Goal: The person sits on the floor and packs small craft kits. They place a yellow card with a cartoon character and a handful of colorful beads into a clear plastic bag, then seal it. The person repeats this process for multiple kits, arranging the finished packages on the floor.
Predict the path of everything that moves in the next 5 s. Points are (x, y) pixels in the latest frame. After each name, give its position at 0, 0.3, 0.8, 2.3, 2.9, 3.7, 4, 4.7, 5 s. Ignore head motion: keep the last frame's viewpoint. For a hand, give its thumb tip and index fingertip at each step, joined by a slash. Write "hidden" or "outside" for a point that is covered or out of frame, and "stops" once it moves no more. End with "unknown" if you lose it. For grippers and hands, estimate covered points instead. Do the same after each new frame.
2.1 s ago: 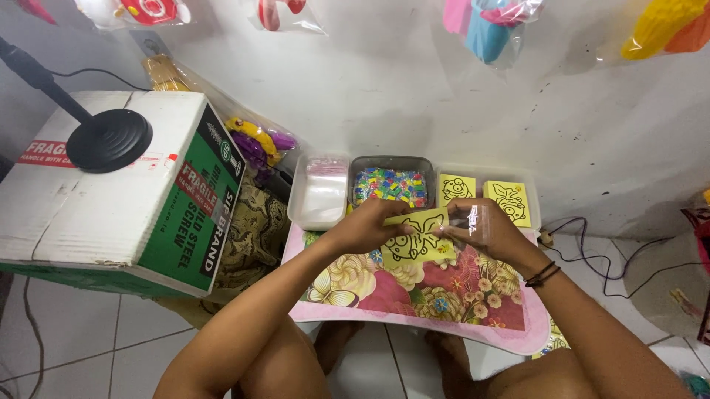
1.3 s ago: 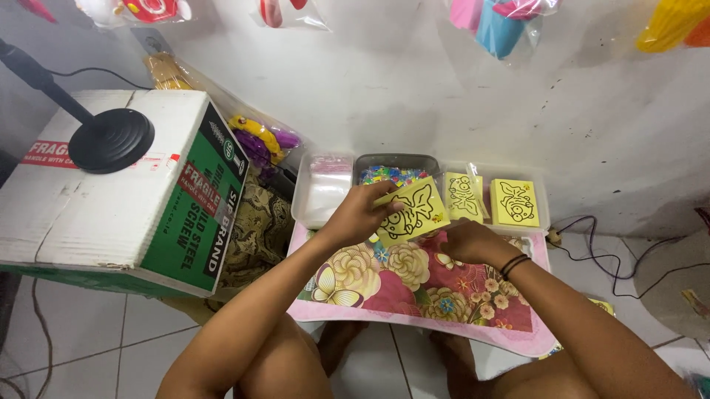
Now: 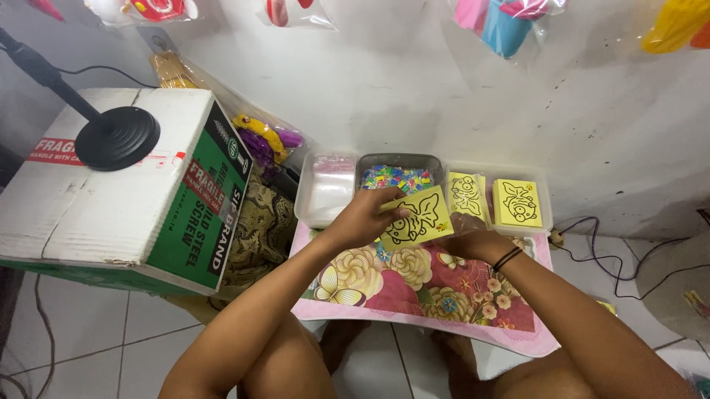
thin wooden stick: hidden hidden hidden hidden hidden hidden hidden (475, 201) (514, 190)
right hand: (423, 241)/(441, 236) (434, 238)/(447, 231) (441, 225)/(446, 215) (425, 268)/(430, 269) (428, 272)/(435, 270) (438, 267)/(435, 266) (432, 268)/(428, 267) (467, 215)/(465, 208) (509, 194)/(506, 188)

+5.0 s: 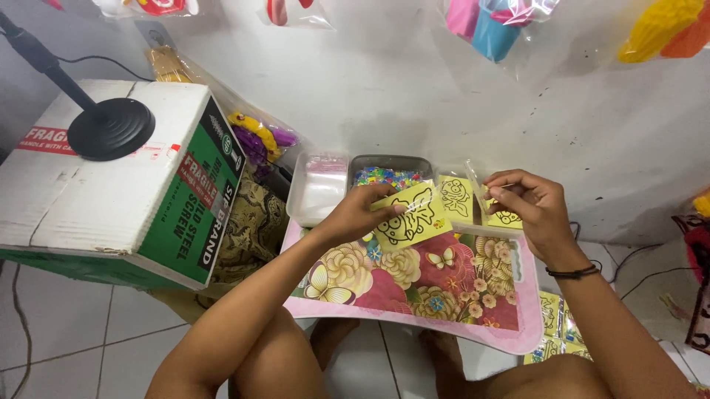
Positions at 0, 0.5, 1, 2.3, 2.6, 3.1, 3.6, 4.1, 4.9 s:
yellow cartoon fish card: (412, 217) (431, 240) (427, 240) (426, 235) (431, 217) (427, 219) (427, 223) (425, 227) (417, 223)
clear plastic bag: (429, 211) (450, 233) (447, 233) (444, 231) (449, 216) (447, 218) (446, 222) (444, 225) (437, 222)
thin wooden stick: (499, 186) (461, 199) hidden hidden hidden hidden hidden hidden hidden
left hand: (402, 211)/(403, 206) (420, 231)/(424, 227) (417, 228)/(423, 224) (414, 222)/(417, 216) (406, 222)/(408, 222) (410, 228)/(411, 226) (408, 231)/(411, 228) (406, 234)/(410, 229) (401, 230)/(405, 224)
right hand: (495, 189)/(492, 185) (465, 222)/(460, 217) (452, 222)/(446, 213) (458, 232)/(453, 227) (466, 219)/(461, 216) (457, 227)/(455, 222) (454, 236)/(452, 228) (453, 235)/(450, 225) (436, 232)/(430, 211)

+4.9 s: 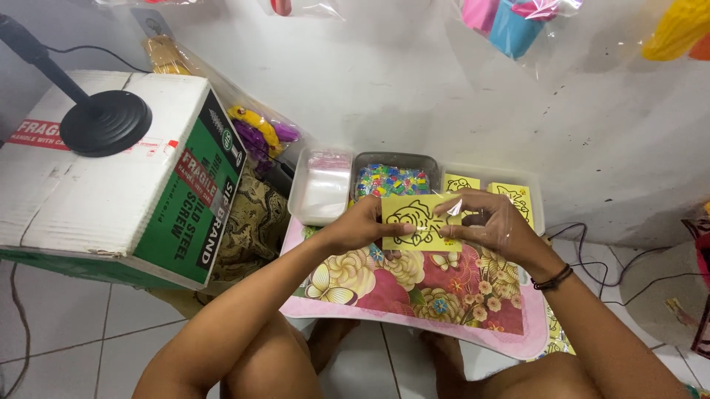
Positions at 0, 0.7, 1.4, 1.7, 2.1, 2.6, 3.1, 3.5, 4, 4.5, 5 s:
yellow cartoon fish card: (422, 223) (373, 184) (374, 186) (374, 188) (376, 192) (376, 195) (377, 195) (383, 197) (402, 210) (420, 224) (419, 225)
clear plastic bag: (443, 223) (389, 180) (390, 180) (389, 182) (392, 186) (393, 189) (394, 189) (399, 193) (422, 207) (441, 222) (439, 224)
small packet of colorful beads: hidden hidden hidden hidden hidden hidden hidden (461, 181) (491, 194) (469, 208) (459, 210)
left hand: (405, 229)/(409, 224) (365, 194)/(361, 198) (363, 198)/(363, 200) (361, 200)/(361, 200) (364, 203)/(364, 202) (365, 205)/(365, 206) (364, 205)/(364, 205) (370, 207)/(369, 206) (389, 218)/(388, 215) (404, 232)/(405, 230) (401, 232)/(404, 231)
right hand: (442, 233)/(436, 211) (449, 186)/(446, 158) (415, 208)/(432, 198) (419, 210)/(434, 204) (407, 219)/(405, 187) (411, 223)/(408, 199) (418, 219)/(429, 189) (454, 189)/(450, 175) (499, 191)/(494, 184) (477, 207)/(482, 193) (457, 213)/(470, 187)

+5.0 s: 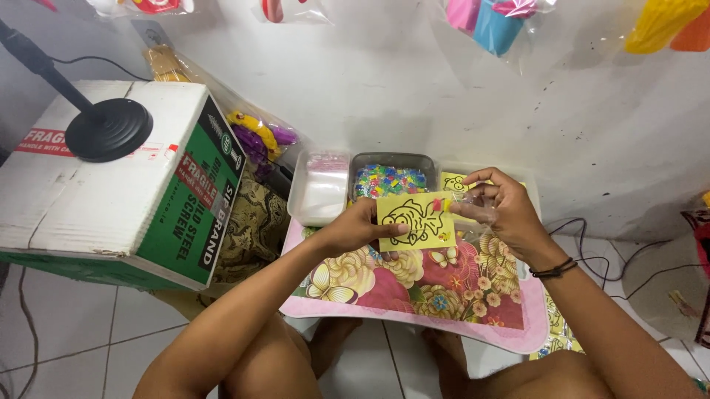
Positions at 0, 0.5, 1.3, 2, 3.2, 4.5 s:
clear plastic bag: (436, 219) (439, 225) (439, 228) (439, 227) (432, 205) (421, 210)
small packet of colorful beads: (455, 205) (447, 212) (423, 219) (416, 216) (400, 202) (412, 232)
left hand: (398, 228)/(401, 227) (399, 233)/(404, 227) (403, 232)/(407, 230) (402, 232)/(404, 232) (400, 214)/(402, 213) (406, 220)/(407, 193)
right hand: (453, 207)/(465, 182) (444, 219)/(447, 210) (444, 219)/(441, 214) (434, 216)/(439, 214) (475, 174)/(459, 177) (442, 209)/(439, 199)

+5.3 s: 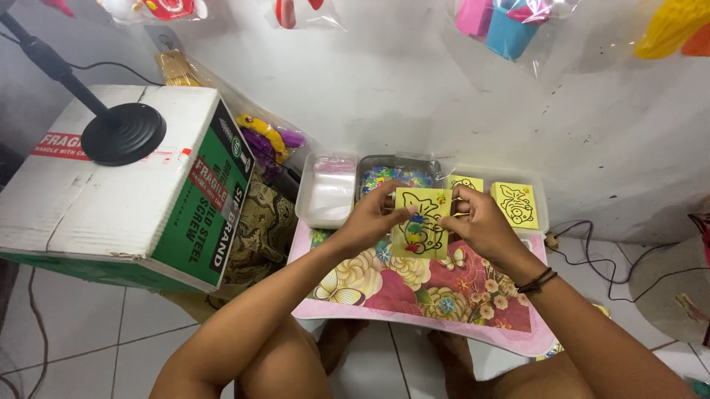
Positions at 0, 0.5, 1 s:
yellow cartoon fish card: (422, 223) (427, 229) (440, 230)
clear plastic bag: (423, 209) (429, 216) (442, 215)
small packet of colorful beads: (415, 232) (421, 237) (434, 239)
left hand: (412, 212)/(412, 192) (412, 208)/(417, 194) (412, 201)/(401, 181)
right hand: (441, 223)/(439, 204) (458, 213)/(467, 161) (469, 212)/(483, 156)

